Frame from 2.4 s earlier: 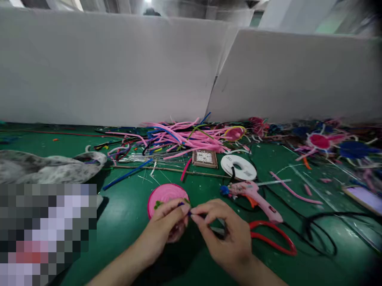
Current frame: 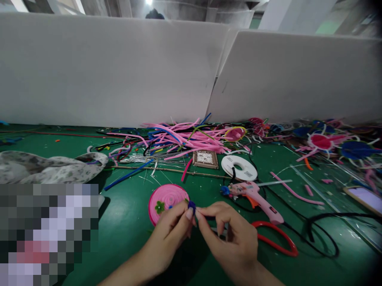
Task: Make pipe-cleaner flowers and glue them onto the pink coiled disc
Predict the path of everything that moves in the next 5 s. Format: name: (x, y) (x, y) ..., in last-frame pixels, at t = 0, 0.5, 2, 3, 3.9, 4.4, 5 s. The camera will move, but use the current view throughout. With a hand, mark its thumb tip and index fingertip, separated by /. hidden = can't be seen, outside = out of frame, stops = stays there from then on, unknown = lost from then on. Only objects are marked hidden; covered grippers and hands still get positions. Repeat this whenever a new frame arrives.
dark blue pipe-cleaner flower: (192, 207) (185, 201) (191, 204) (187, 199) (186, 202) (191, 205) (194, 202)
left hand: (193, 210)/(191, 228) (187, 206)/(189, 220) (191, 203)/(183, 221) (187, 202)/(188, 222) (188, 204)/(182, 220) (186, 200)/(184, 221) (191, 202)/(190, 212)
right hand: (202, 215)/(215, 234) (200, 223)/(196, 231) (197, 215)/(211, 223) (199, 219)/(208, 231) (203, 212)/(215, 224) (203, 214)/(212, 228) (203, 206)/(211, 202)

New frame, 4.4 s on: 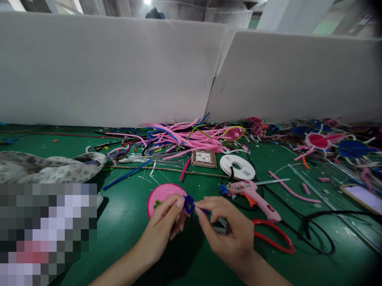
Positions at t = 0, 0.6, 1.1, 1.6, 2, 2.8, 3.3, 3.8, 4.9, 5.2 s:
left hand: (184, 199)/(182, 220) (189, 200)/(188, 211) (189, 203)/(190, 201) (191, 205)/(189, 207) (191, 202)/(189, 203) (190, 203)/(186, 196) (192, 209)/(184, 201) (193, 210)/(185, 203) (194, 217)/(192, 199) (192, 214)/(190, 197)
right hand: (201, 213)/(210, 227) (201, 205)/(209, 201) (195, 204)/(204, 195) (198, 203)/(206, 201) (198, 201)/(206, 195) (200, 208)/(194, 209) (199, 216)/(188, 214) (199, 221)/(191, 227) (203, 220)/(193, 217) (202, 219)/(194, 216)

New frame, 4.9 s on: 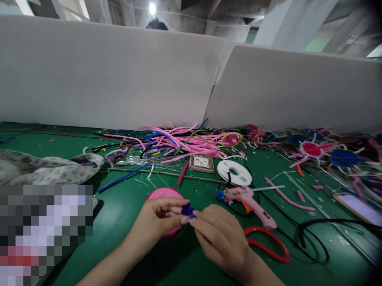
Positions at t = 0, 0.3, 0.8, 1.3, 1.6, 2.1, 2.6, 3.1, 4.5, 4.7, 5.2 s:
dark blue pipe-cleaner flower: (187, 211) (187, 210) (185, 208) (185, 213) (187, 221) (191, 229) (191, 226) (187, 208) (190, 203) (189, 209) (186, 208)
left hand: (190, 222)/(189, 203) (188, 219)/(187, 202) (185, 217)/(188, 200) (186, 226)/(190, 207) (188, 236)/(195, 221) (190, 240)/(195, 226) (191, 221)/(192, 219) (187, 212)/(186, 208) (189, 216)/(186, 210) (186, 210)/(184, 201) (185, 212)/(183, 204)
right hand: (199, 225)/(189, 222) (198, 224)/(190, 221) (198, 215)/(194, 218) (190, 220)/(190, 223) (188, 218)/(191, 221) (193, 212)/(192, 217) (190, 209)/(189, 207) (192, 211)/(195, 207) (196, 202)/(203, 201) (193, 206)/(198, 204) (199, 209)/(186, 205)

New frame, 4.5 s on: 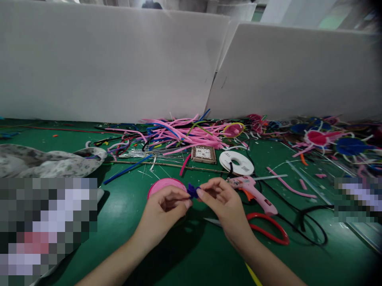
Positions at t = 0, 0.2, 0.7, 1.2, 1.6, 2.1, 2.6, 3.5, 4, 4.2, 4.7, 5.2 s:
dark blue pipe-cleaner flower: (193, 191) (192, 197) (189, 196) (189, 196) (189, 194) (189, 195) (190, 195) (192, 197) (192, 200) (191, 201) (194, 195) (191, 196)
left hand: (192, 204)/(190, 198) (189, 198)/(187, 189) (189, 199)/(186, 192) (190, 204)/(193, 189) (191, 202)/(191, 188) (191, 202)/(193, 191) (192, 204)/(193, 193) (192, 201)/(192, 192) (192, 210)/(194, 193) (193, 210)/(195, 194) (190, 203)/(191, 190) (188, 197)/(187, 196)
right hand: (199, 191)/(206, 189) (196, 194)/(201, 192) (202, 197)/(190, 194) (193, 206)/(191, 198) (198, 203)/(192, 202) (197, 194)/(198, 194) (197, 191)/(199, 190) (197, 196)/(205, 186) (195, 201)/(208, 191) (195, 201)/(208, 192) (200, 194)/(211, 186) (195, 197)/(203, 188)

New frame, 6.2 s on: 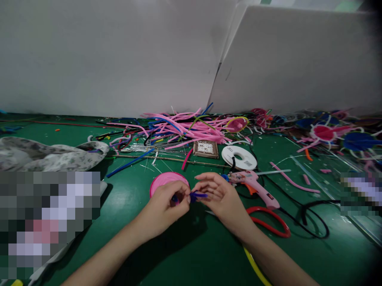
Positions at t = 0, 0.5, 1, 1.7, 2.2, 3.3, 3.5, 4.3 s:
dark blue pipe-cleaner flower: (195, 195) (195, 187) (194, 187) (194, 187) (191, 182) (199, 203) (198, 202) (199, 198)
red and yellow scissors: (252, 219) (252, 219) (252, 219) (249, 227) (250, 229) (241, 224) (238, 226) (246, 203)
left hand: (189, 199)/(190, 201) (193, 194)/(192, 184) (193, 194)/(192, 183) (191, 189)/(191, 180) (188, 184)/(185, 179) (199, 200)/(178, 198) (198, 200)/(178, 197) (198, 198)/(189, 191)
right hand: (194, 197)/(197, 180) (199, 189)/(207, 180) (197, 190)/(202, 183) (269, 260)/(250, 225) (272, 251)/(257, 230) (233, 243)/(246, 217) (230, 244)/(241, 217) (251, 220)/(253, 199)

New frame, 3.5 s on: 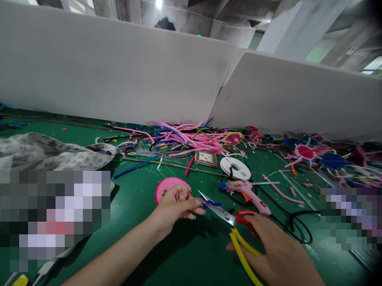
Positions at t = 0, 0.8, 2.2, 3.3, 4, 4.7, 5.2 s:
dark blue pipe-cleaner flower: (204, 203) (205, 199) (197, 190) (199, 192) (196, 186) stops
red and yellow scissors: (238, 224) (243, 207) (232, 217) stops
pink hot glue gun: (246, 191) (246, 191) (250, 189) (266, 181) (239, 191) stops
left hand: (204, 201)/(186, 198) (205, 199)/(195, 194) (200, 195)/(195, 188) (201, 197)/(199, 186) (198, 193)/(194, 182) stops
right hand: (230, 243)/(238, 219) (247, 223)/(248, 206) (256, 187)/(254, 195) (244, 183)/(254, 182) (228, 196)/(234, 194) (229, 196)/(233, 204) (230, 198)/(232, 204)

